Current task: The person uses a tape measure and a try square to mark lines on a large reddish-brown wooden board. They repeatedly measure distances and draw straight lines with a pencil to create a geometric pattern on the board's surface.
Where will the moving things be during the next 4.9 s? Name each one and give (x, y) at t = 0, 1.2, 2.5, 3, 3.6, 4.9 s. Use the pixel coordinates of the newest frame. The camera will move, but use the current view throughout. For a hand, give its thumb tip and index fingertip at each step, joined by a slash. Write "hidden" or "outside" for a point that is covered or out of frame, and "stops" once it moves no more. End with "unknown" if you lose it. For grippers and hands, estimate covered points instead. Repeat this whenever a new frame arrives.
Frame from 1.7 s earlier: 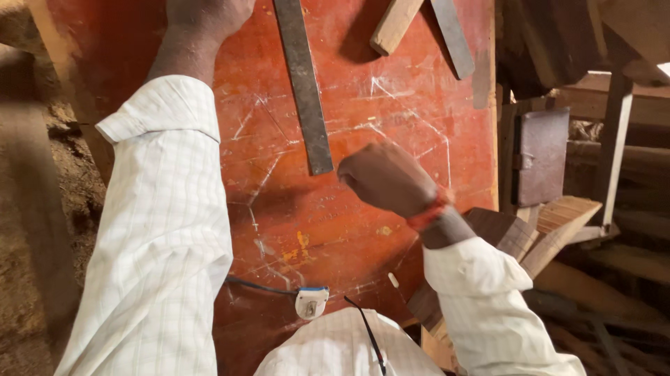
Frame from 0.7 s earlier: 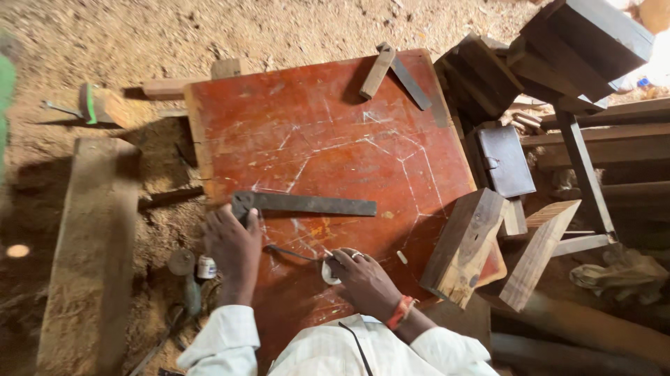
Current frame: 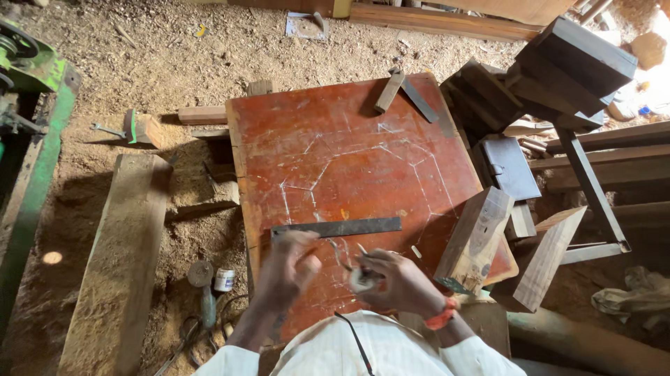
white and blue tape measure: (362, 280) (342, 286) (311, 187) (315, 185) stops
pencil: (362, 251) (343, 272) (394, 150) (399, 149) (399, 153) hidden
left hand: (314, 262)/(306, 240) (343, 305)/(335, 272) (329, 175)/(329, 170) stops
right hand: (363, 292)/(359, 260) (343, 286)/(334, 281) (388, 161)/(389, 158) (392, 160)/(392, 157) (391, 165)/(392, 160) (389, 163)/(392, 162)

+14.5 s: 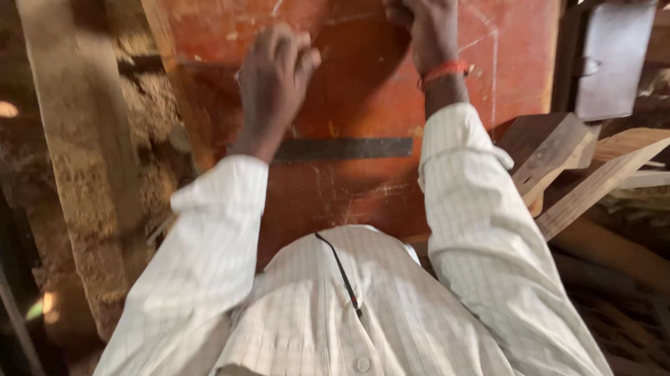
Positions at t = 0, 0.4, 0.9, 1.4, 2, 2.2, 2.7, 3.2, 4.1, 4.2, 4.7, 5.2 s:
dark metal try square: (319, 149) (319, 149) (289, 162) (308, 34) outside outside outside outside outside outside outside outside
white and blue tape measure: hidden (327, 194) (313, 199) stops
pencil: hidden (371, 121) (400, 133) (433, 9) outside outside outside outside outside outside outside outside
left hand: (317, 51)/(301, 40) (338, 208)/(327, 191) (241, 186)/(206, 181) (267, 83)/(227, 71) (280, 35)/(245, 17) (284, 36)/(248, 19) (287, 36)/(250, 19) (287, 38)/(249, 22) (287, 41)/(250, 24) (287, 43)/(250, 25) (287, 44)/(251, 27) (327, 53)/(299, 8)
right hand: outside (363, 139)/(360, 127) (383, 156)/(389, 130) (396, 38)/(422, 6) outside outside outside (414, 0)/outside (413, 0)/outside (413, 1)/outside outside outside

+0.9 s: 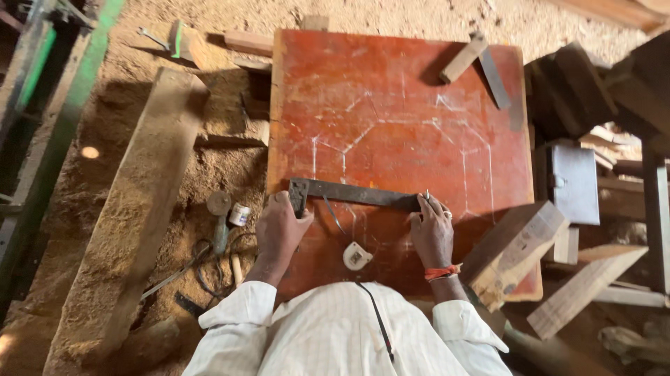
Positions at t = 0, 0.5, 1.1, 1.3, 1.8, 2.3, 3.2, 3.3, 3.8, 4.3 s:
dark metal try square: (351, 193) (379, 124) (393, 98) stops
pencil: (428, 196) (453, 131) (457, 121) (457, 118) (457, 118) (457, 118) (458, 118) (463, 121) (467, 121) (469, 113)
left hand: (307, 209)/(284, 199) (344, 148)/(323, 135) (358, 126)/(340, 113) (360, 126)/(341, 113) (362, 126)/(343, 113) (361, 128)/(341, 115) (361, 130)/(342, 116) (360, 130)/(341, 117) (360, 131)/(341, 118) (385, 140)/(374, 113)
right hand: (414, 212)/(420, 194) (429, 143)/(447, 129) (437, 125)/(453, 112) (440, 125)/(453, 112) (442, 125)/(455, 113) (441, 126)/(454, 114) (440, 126)/(455, 114) (440, 127)/(460, 115) (440, 125)/(464, 116) (459, 118)/(464, 105)

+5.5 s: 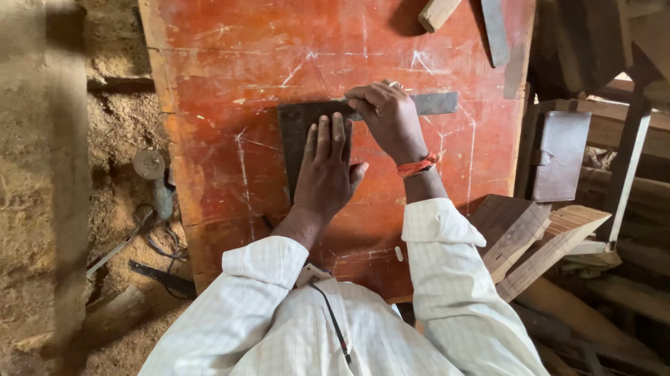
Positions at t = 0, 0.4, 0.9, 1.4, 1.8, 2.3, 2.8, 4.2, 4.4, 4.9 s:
dark metal try square: (340, 110) (341, 106) (354, 104) (359, 103) (354, 105) (365, 127) (326, 189) stops
white and blue tape measure: (311, 274) (311, 274) (311, 274) (311, 274) (311, 274) (311, 274) (319, 262) (306, 246) (310, 249) (318, 242)
pencil: (343, 99) hidden hidden hidden hidden hidden (393, 287) (324, 252) (324, 252) hidden
left hand: (366, 162)/(346, 118) (364, 163)/(345, 117) (366, 161)/(346, 115) (366, 159)/(347, 114) (364, 164)/(345, 118) (325, 169)/(337, 149) (321, 293)/(318, 267) (314, 292)/(288, 230) (329, 292)/(294, 232) (310, 283)/(318, 250)
right hand: (353, 103)/(353, 95) (358, 94)/(356, 94) (369, 90)/(367, 90) (424, 85)/(423, 90) (385, 86)/(380, 86) (464, 264)/(456, 260) (389, 307)/(384, 287) (324, 279)/(317, 262) (320, 281)/(317, 265) (322, 261)/(324, 255)

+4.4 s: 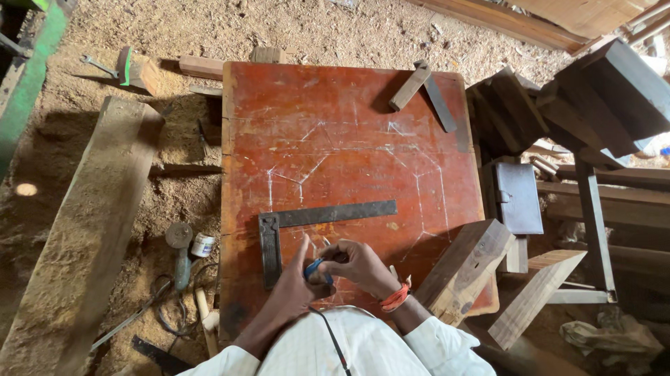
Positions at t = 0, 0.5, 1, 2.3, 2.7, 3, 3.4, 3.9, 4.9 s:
white and blue tape measure: (317, 273) (323, 262) (333, 268) (300, 200) (307, 156) stops
pencil: (327, 243) hidden hidden (388, 168) (424, 153) (430, 146) (438, 148) (433, 143) (430, 142)
left hand: (331, 290)/(304, 236) (314, 270)/(321, 222) (345, 277)/(338, 233) (321, 193)/(318, 192) (324, 147)/(323, 146) stops
right hand: (323, 267)/(321, 258) (325, 260)/(327, 257) (347, 256)/(351, 253) (384, 184)/(382, 180) (411, 158)/(413, 152) (416, 153)/(418, 146) (425, 153)/(426, 143) (422, 153)/(422, 140) (419, 149)/(419, 140)

